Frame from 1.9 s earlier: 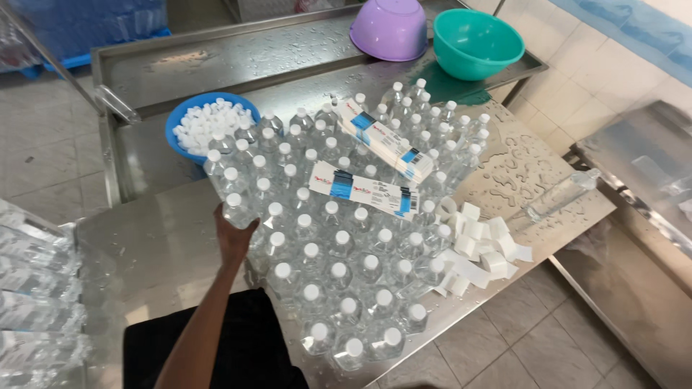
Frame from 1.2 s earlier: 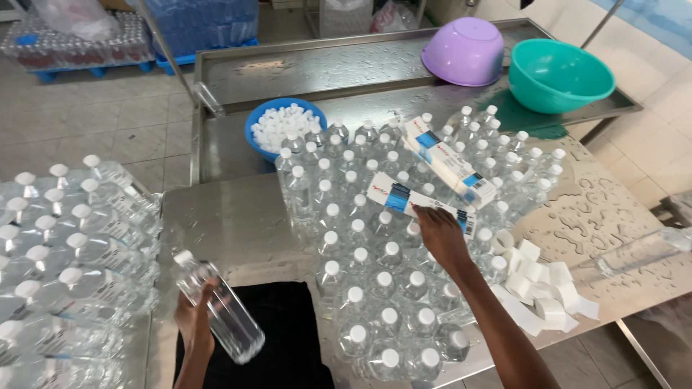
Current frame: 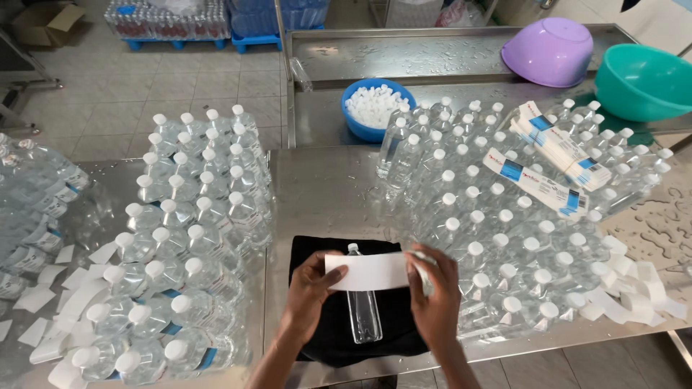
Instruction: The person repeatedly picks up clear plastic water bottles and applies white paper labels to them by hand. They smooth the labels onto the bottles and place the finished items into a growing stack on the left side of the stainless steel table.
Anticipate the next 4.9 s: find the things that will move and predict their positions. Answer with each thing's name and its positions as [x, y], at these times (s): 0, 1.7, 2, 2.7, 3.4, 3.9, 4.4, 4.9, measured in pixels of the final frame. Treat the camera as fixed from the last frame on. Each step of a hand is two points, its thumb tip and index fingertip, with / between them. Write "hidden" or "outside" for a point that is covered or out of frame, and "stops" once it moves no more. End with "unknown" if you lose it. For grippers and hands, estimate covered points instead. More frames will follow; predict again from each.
white and blue bottle label: [365, 271] [404, 298] [408, 286] [421, 247] [376, 299] [322, 313] [300, 316] [327, 300]
white backing paper strip: [387, 270] [679, 283] [685, 272] hidden hidden hidden hidden hidden
white backing paper piece: hidden hidden hidden hidden hidden hidden [301, 304] [76, 295]
right hand: [411, 271]/[410, 260] outside outside [491, 256]/[477, 233] [372, 298]/[371, 297] [326, 322]/[325, 319] [305, 327]/[308, 325] [349, 291]/[347, 288]

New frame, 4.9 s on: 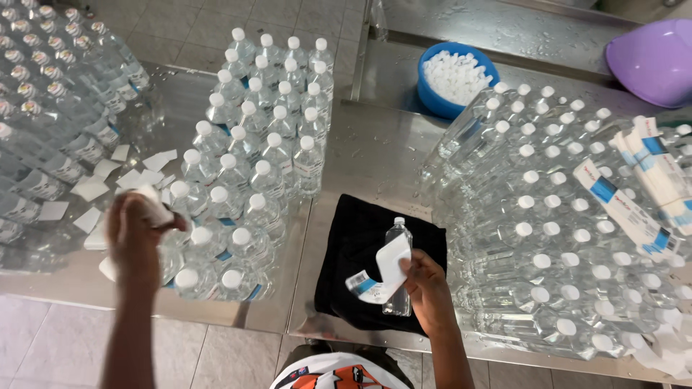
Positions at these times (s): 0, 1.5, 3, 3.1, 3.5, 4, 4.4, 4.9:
white and blue bottle label: [385, 273] [405, 284] [446, 257] [449, 253] [467, 251] [434, 245] [408, 276] [404, 252]
left hand: [150, 213]/[152, 216] [397, 273]/[404, 274] [207, 179]/[215, 181] [207, 179]/[215, 181] [452, 287]/[449, 266] [396, 259]/[394, 240] [379, 268]/[388, 295] [376, 245]/[372, 247]
right hand: [405, 269]/[401, 264] [414, 297]/[401, 277] [471, 262]/[458, 253] [472, 259]/[456, 250] [467, 276]/[465, 263] [440, 303]/[430, 292] [425, 292]/[418, 294] [428, 254]/[426, 259]

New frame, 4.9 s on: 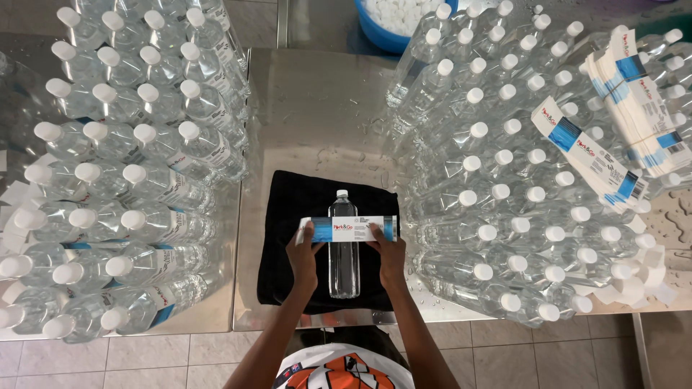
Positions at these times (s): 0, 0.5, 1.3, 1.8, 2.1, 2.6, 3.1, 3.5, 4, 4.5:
clear water bottle: [344, 251] [344, 251] [344, 251] [344, 251] [344, 247] [347, 233] [350, 227] [349, 241] stops
white and blue bottle label: [347, 229] [344, 219] [346, 219] [346, 219] [346, 221] [349, 223] [346, 242] [346, 254] stops
left hand: [313, 228]/[313, 227] [310, 216]/[314, 220] [313, 218]/[317, 222] [313, 217]/[318, 222] [317, 215]/[315, 221] [315, 209]/[327, 203] [317, 217]/[330, 207] [311, 244]/[316, 205] [351, 277]/[332, 222] [350, 265]/[340, 225]
right hand: [372, 229]/[372, 232] [371, 222]/[366, 227] [373, 220]/[366, 230] [371, 219]/[366, 228] [364, 218]/[370, 226] [375, 213]/[374, 218] [378, 218]/[371, 218] [381, 230]/[371, 233] [390, 251]/[381, 228] [333, 300]/[362, 270]

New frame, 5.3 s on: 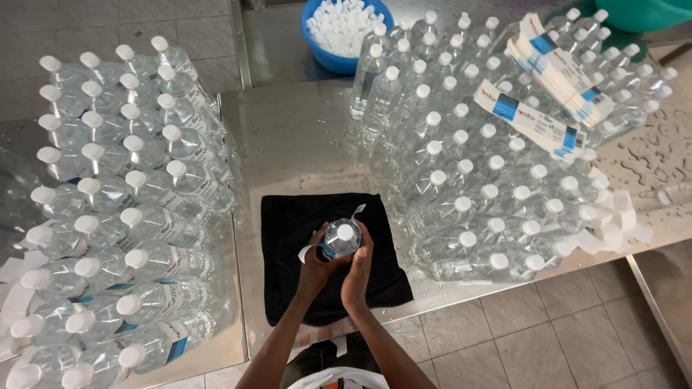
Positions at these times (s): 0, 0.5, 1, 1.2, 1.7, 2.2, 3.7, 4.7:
clear water bottle: [342, 238] [340, 238] [341, 240] [341, 239] [341, 237] [342, 236] [328, 236] [196, 217]
white and blue bottle label: [337, 252] [337, 252] [342, 254] [342, 254] [342, 249] [344, 250] [327, 242] [205, 222]
left hand: [354, 265]/[330, 234] [355, 263]/[329, 229] [356, 259]/[315, 228] [346, 265]/[315, 252] [356, 272]/[324, 251] [329, 251]/[332, 225] [316, 303]/[304, 276] [311, 298]/[301, 270]
right hand: [367, 252]/[361, 228] [376, 222]/[337, 222] [363, 213]/[329, 231] [361, 215]/[327, 234] [356, 218]/[328, 235] [335, 233]/[330, 233] [319, 265]/[320, 241] [204, 247]/[231, 209]

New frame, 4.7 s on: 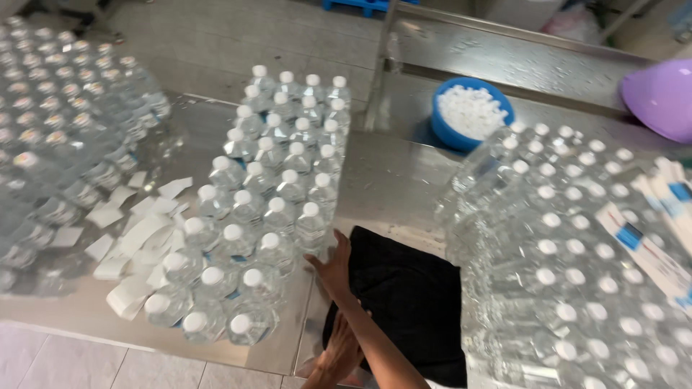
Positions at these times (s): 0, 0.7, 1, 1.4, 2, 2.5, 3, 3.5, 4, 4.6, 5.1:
clear water bottle: [512, 282] [512, 282] [512, 282] [517, 280] [493, 284] [420, 307] [420, 320] stops
white and blue bottle label: [644, 255] [644, 255] [644, 255] [644, 255] [651, 245] [657, 250] [661, 248] [543, 261] [451, 310] [479, 321] [471, 323]
left hand: [377, 341]/[374, 310] [395, 334]/[385, 291] [422, 303]/[415, 276] [520, 299]/[533, 270] [503, 300]/[474, 260] [435, 284]/[403, 270] [437, 292]/[398, 277] [381, 286]/[376, 313] [428, 307]/[431, 294] [479, 330]/[487, 322] [509, 338]/[511, 333]
right hand: [307, 255]/[337, 231] [405, 337]/[429, 304] [463, 384]/[451, 353] outside [646, 266]/[654, 249] [650, 254]/[649, 252] [658, 253]/[661, 253] [586, 292]/[577, 278] [495, 320]/[493, 300] [492, 353]/[505, 329] [521, 356]/[509, 329]

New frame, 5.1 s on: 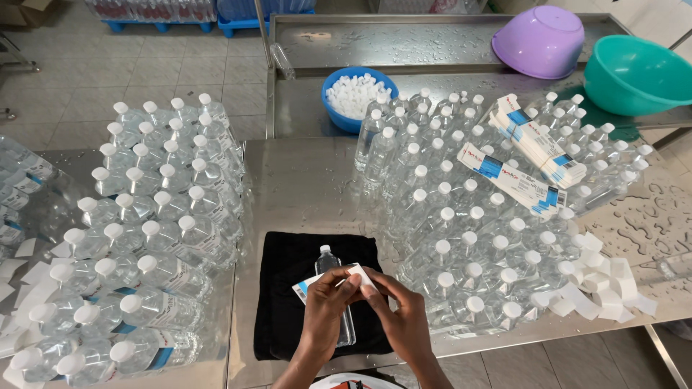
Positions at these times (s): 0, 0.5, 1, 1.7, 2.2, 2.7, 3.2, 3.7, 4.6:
white and blue bottle label: [335, 282] [371, 286] [368, 289] [319, 268] [388, 270] [425, 288] [361, 295] [275, 314] [308, 284]
white backing paper strip: hidden [386, 283] [484, 277] [665, 313] [622, 259] hidden hidden hidden hidden
white backing paper piece: hidden hidden hidden hidden hidden hidden hidden [264, 298] outside
left hand: [358, 283]/[364, 279] [371, 289]/[374, 287] [308, 291]/[310, 288] [296, 266]/[299, 265] [358, 272]/[350, 248] [402, 286]/[404, 278] [352, 310]/[359, 300] [247, 302]/[257, 305] outside
right hand: [366, 295]/[362, 276] [404, 285]/[392, 287] [539, 282]/[534, 275] outside [629, 252]/[640, 246] [423, 291]/[420, 285] [363, 313]/[359, 311] [311, 312]/[312, 310] [354, 276]/[357, 273]

